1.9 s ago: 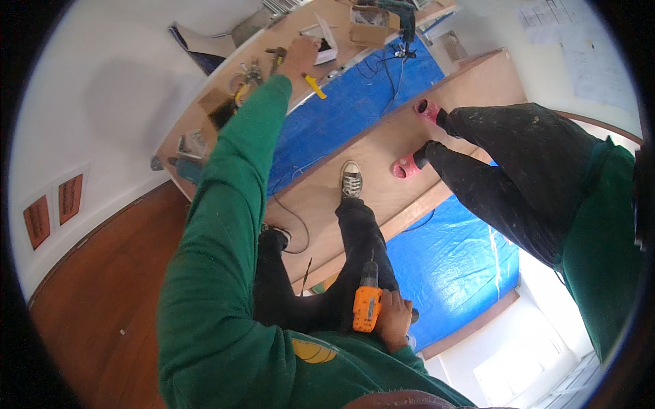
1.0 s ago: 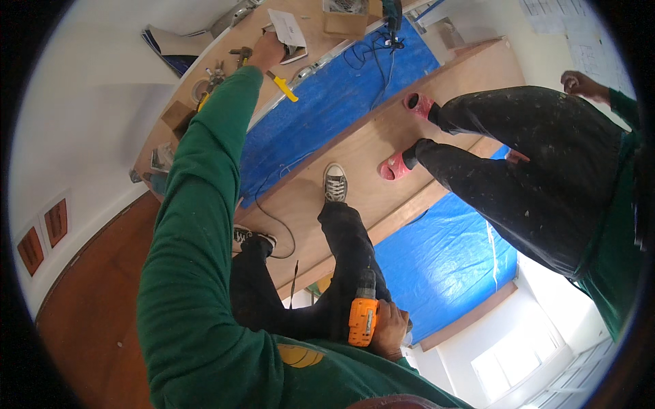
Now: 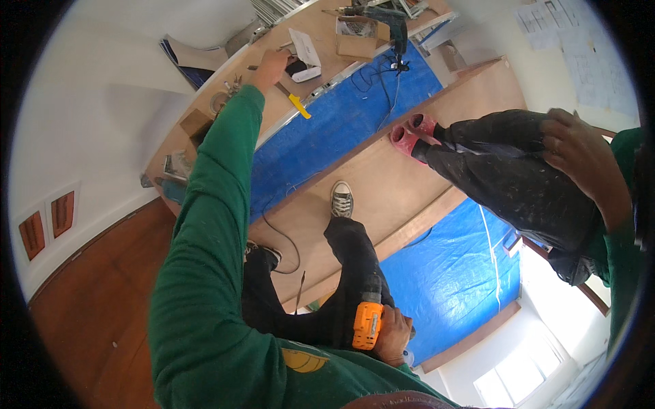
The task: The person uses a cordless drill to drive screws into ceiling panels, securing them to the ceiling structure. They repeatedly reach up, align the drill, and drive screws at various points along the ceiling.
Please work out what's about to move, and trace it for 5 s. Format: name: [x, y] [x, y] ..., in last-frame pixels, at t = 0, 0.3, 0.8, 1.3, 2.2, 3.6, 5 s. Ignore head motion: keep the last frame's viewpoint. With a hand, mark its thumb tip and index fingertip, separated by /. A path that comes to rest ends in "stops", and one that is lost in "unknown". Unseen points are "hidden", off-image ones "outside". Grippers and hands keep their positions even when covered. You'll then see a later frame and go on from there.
orange cordless drill: [367, 318] [368, 313] [379, 274] [386, 257] outside hidden hidden
black screw: [286, 48] [280, 65] [200, 38] [262, 250] [121, 280] hidden hidden
left hand: [287, 50]/[289, 51] [277, 57]/[280, 53] [175, 26]/[201, 10] [249, 237]/[266, 233] [111, 284]/[113, 273] unknown
right hand: [377, 318]/[384, 308] [378, 316]/[384, 306] [379, 289]/[389, 275] [329, 264]/[342, 239] outside/[161, 405] unknown

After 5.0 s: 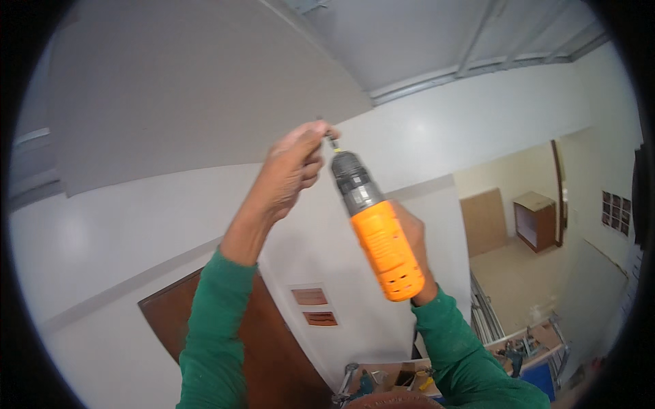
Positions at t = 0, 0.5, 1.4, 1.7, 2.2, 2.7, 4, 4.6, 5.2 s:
orange cordless drill: [380, 232] [318, 185] [262, 169] [240, 111] [246, 104] [255, 101] [261, 99] [266, 108] [253, 100]
black screw: [322, 123] [280, 85] [233, 64] [229, 4] [227, 9] [230, 11] hidden hidden hidden
left hand: [317, 125]/[329, 139] [287, 81]/[290, 102] [235, 65]/[234, 80] [228, 8]/[228, 28] [224, 4]/[224, 18] [221, 2]/[223, 13] [244, 2]/[245, 15] outside/[247, 11] outside
right hand: [359, 234]/[366, 218] [304, 189]/[313, 173] [250, 179]/[260, 164] [220, 142]/[242, 100] [214, 124]/[248, 101] [220, 127]/[246, 94] [227, 124]/[233, 100] [224, 124]/[237, 102] [218, 117]/[248, 99]

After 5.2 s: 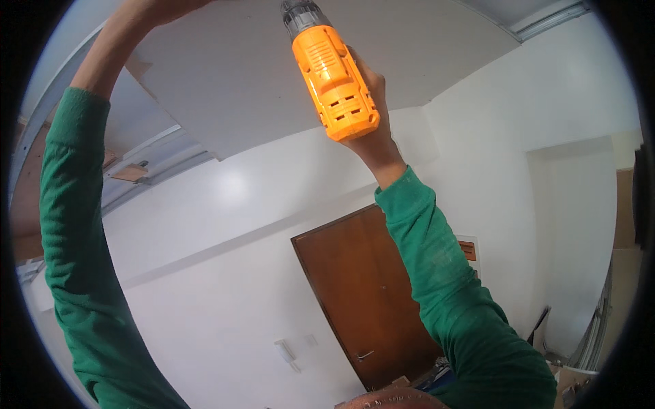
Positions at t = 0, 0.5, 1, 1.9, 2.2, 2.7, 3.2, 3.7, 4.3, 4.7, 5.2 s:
orange cordless drill: [330, 71] [298, 68] [315, 78] [324, 64] [322, 61] [332, 55] [327, 59] [335, 59] [432, 189] [431, 201] [414, 181]
right hand: [302, 95]/[323, 72] [286, 87]/[313, 70] [284, 94]/[307, 65] [299, 96]/[310, 58] [296, 96]/[306, 59] [303, 87]/[305, 67] [298, 87]/[306, 58] [311, 79]/[313, 68] [406, 198]/[409, 185] [393, 203]/[396, 192] [378, 192]/[384, 178]

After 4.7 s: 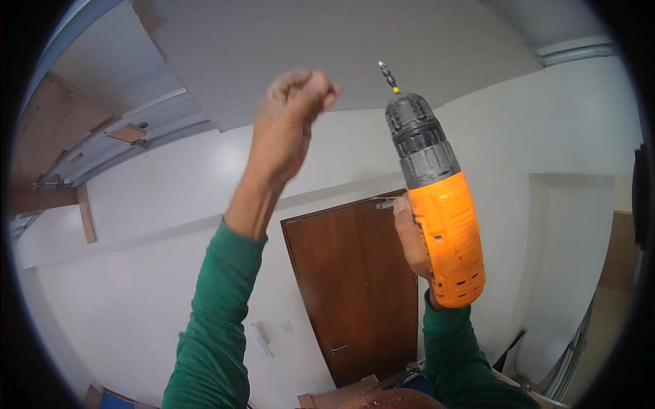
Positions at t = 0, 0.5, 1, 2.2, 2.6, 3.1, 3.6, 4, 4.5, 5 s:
orange cordless drill: [442, 210] [428, 186] [399, 179] [411, 166] [410, 165] [391, 142] [357, 54] [362, 52] [360, 61] [366, 50]
black screw: hidden [313, 68] [325, 53] [321, 47] [348, 54] [355, 23] outside outside outside hidden
left hand: [319, 81]/[318, 74] [301, 58]/[304, 54] [324, 64]/[328, 59] [315, 49]/[341, 47] [340, 55]/[371, 50] [352, 23]/[374, 35] outside outside outside outside
right hand: [403, 204]/[408, 193] [389, 190]/[397, 177] [366, 182]/[367, 173] [380, 174]/[383, 163] [380, 171]/[382, 164] [381, 140]/[399, 128] [323, 80]/[354, 52] [323, 77]/[352, 50] [325, 86]/[350, 56] [333, 61]/[340, 52]

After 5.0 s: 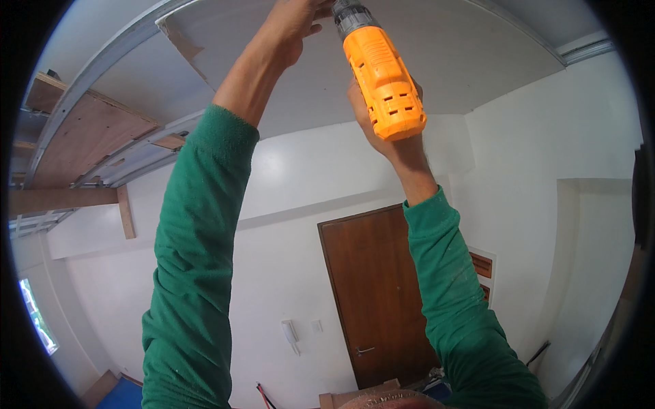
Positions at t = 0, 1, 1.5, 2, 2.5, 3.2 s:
orange cordless drill: [380, 72] [379, 65] [376, 67] [382, 66] [389, 67] [398, 65]
right hand: [351, 84]/[357, 75] [349, 77]/[357, 72] [347, 81]/[355, 73] [353, 80]/[361, 76] [359, 80]/[366, 76] [368, 82]/[375, 76]

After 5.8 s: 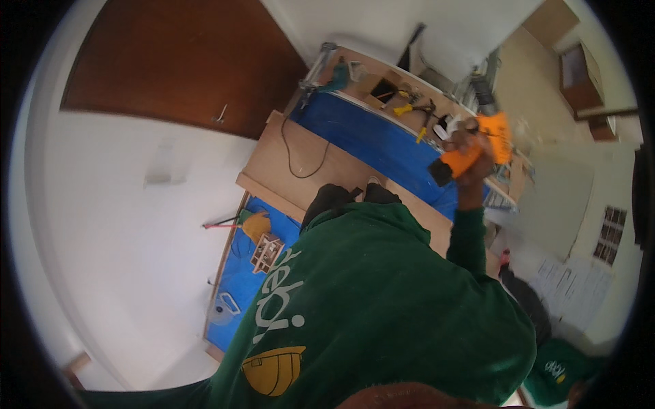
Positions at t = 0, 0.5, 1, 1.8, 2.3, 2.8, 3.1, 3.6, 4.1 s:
orange cordless drill: [489, 133] [448, 231] [427, 266] [439, 273] [492, 244] [516, 264] [522, 268] [560, 324] hidden
black screw: hidden hidden hidden hidden [463, 140] [526, 232] [543, 303] [584, 366] hidden
left hand: [32, 223]/[27, 226] [194, 37]/[193, 33] [445, 139]/[445, 136] [444, 134]/[443, 131] [461, 142]/[465, 141] [522, 238]/[529, 225] [541, 307]/[548, 292] [581, 369]/[587, 361] unknown
right hand: [481, 137]/[472, 124] [444, 235]/[437, 228] [420, 271]/[414, 266] [432, 277]/[427, 272] [475, 249]/[475, 238] [489, 279]/[495, 262] [494, 288]/[497, 276] [559, 332]/[563, 326] unknown

